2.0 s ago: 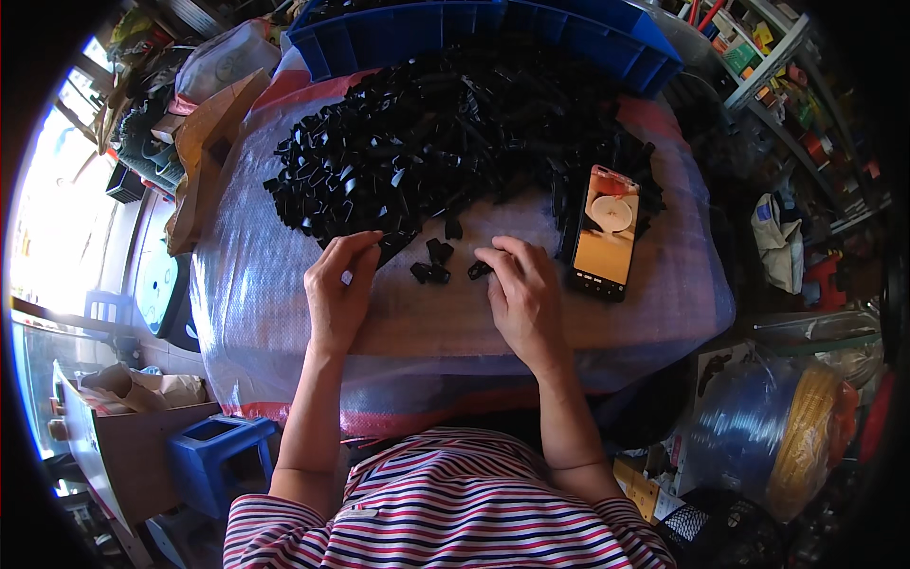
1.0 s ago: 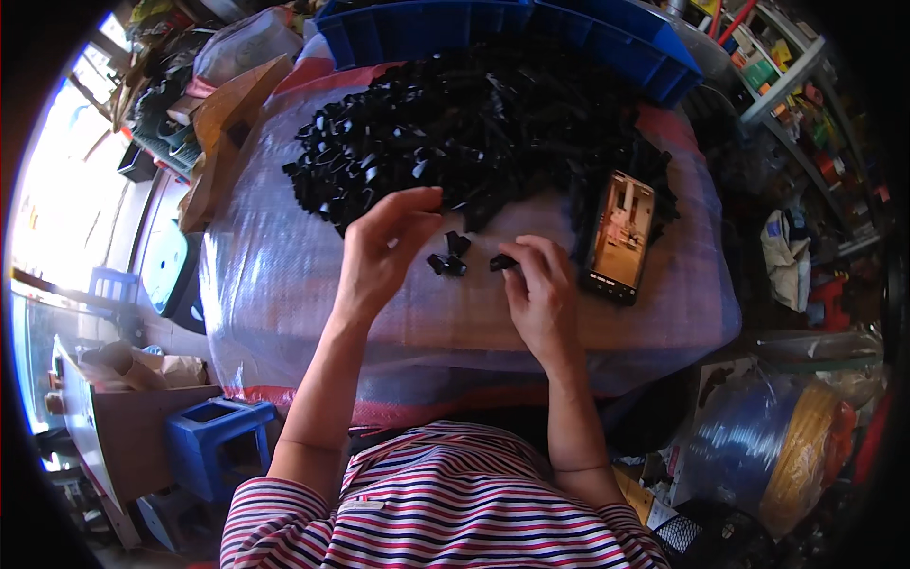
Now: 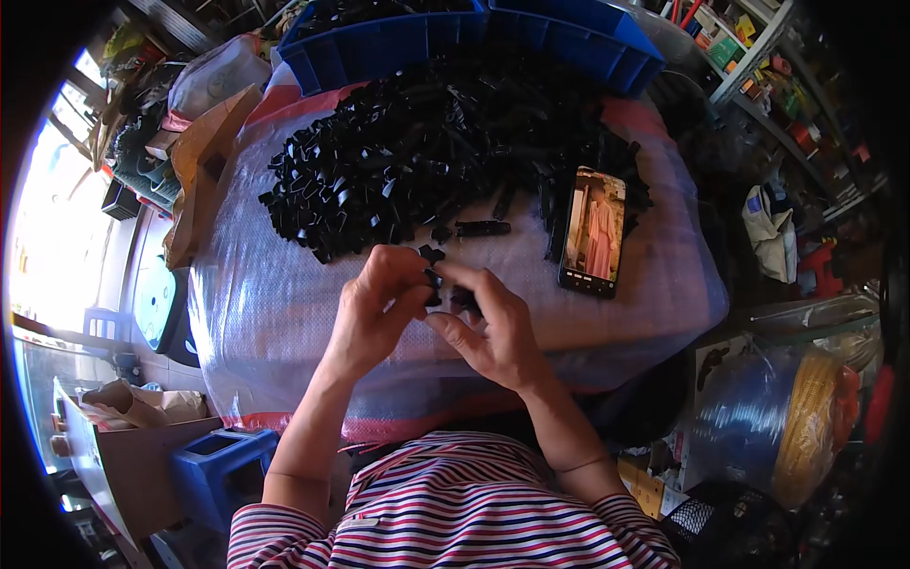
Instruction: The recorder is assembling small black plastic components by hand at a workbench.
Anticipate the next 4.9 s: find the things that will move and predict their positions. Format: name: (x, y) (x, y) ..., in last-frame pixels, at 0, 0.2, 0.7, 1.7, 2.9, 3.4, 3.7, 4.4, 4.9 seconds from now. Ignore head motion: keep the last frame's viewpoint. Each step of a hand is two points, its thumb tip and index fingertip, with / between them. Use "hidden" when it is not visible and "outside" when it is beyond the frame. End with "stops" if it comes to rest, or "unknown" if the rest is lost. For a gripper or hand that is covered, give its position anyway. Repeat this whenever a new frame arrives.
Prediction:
black plastic clip assembly: (462, 299) (461, 310) (487, 296) (396, 285) (393, 286) (361, 278) (357, 267) (400, 276) (413, 287)
long black plastic piece: (482, 228) (482, 228) (482, 228) (482, 228) (477, 304) hidden hidden hidden hidden
long black plastic piece: hidden hidden hidden hidden hidden hidden (483, 227) (477, 298) (491, 302)
small black plastic cap: (424, 278) (428, 278) (439, 278) hidden (449, 291) hidden hidden hidden hidden
left hand: (416, 288)/(414, 264) (435, 291)/(434, 268) (420, 264)/(437, 269) (359, 264)/(392, 258) (433, 280)/(438, 276) (348, 273)/(368, 252) (391, 272)/(396, 254) (443, 277)/(437, 279) (449, 275)/(464, 271)
right hand: (437, 314)/(451, 269) (430, 323)/(442, 284) (477, 301)/(473, 277) (436, 270)/(442, 261) (478, 315)/(480, 300) (477, 224)/(473, 216) (500, 230)/(495, 216) (453, 309)/(467, 274) (463, 299)/(479, 286)

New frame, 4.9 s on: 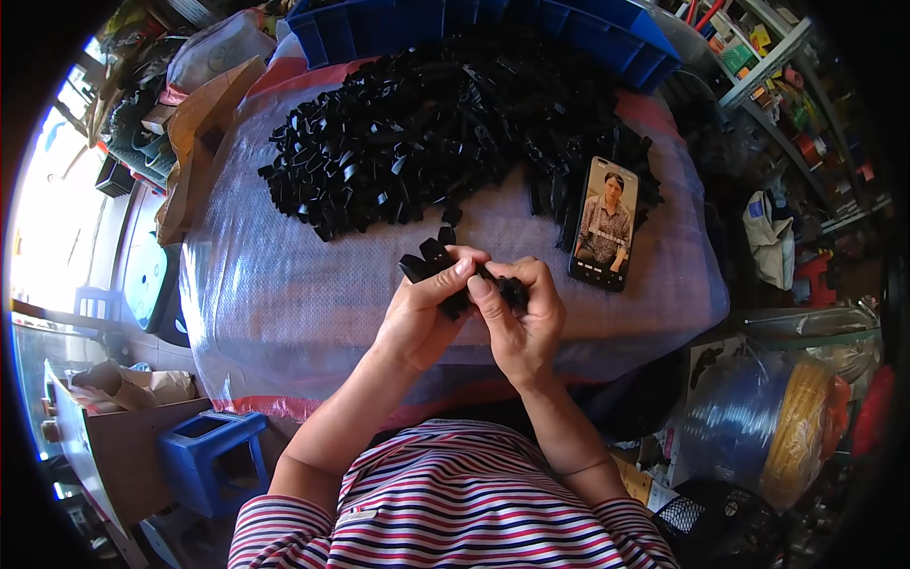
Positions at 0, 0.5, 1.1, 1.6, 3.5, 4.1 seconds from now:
black plastic clip assembly: (422, 270) (408, 265) (397, 284) (441, 240) (383, 253) (383, 252)
long black plastic piece: (503, 289) (494, 289) (447, 269) hidden hidden hidden
long black plastic piece: hidden hidden hidden (514, 219) (663, 253) (657, 252)
left hand: (462, 259)/(477, 256) (456, 249)/(464, 250) (420, 257)/(441, 255) (443, 249)/(432, 232) (380, 248)/(387, 220) (378, 247)/(390, 214)
right hand: (474, 285)/(492, 272) (495, 299)/(496, 282) (448, 272)/(467, 265) (523, 233)/(523, 213) (661, 260)/(653, 252) (657, 258)/(644, 258)

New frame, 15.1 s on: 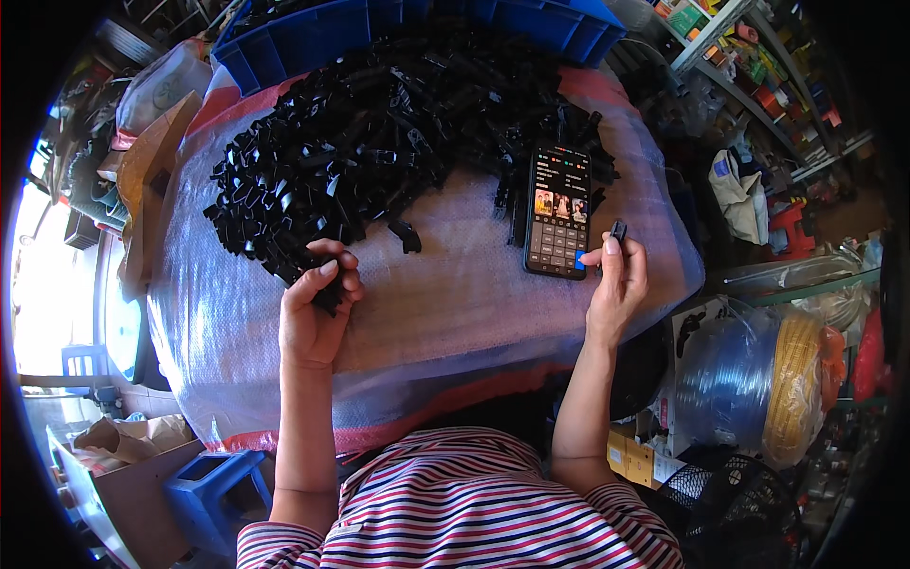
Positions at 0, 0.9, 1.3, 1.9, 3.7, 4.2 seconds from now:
long black plastic piece: (619, 230) (614, 202) stops
right hand: (614, 240)/(604, 237) (611, 208)/(603, 205) stops

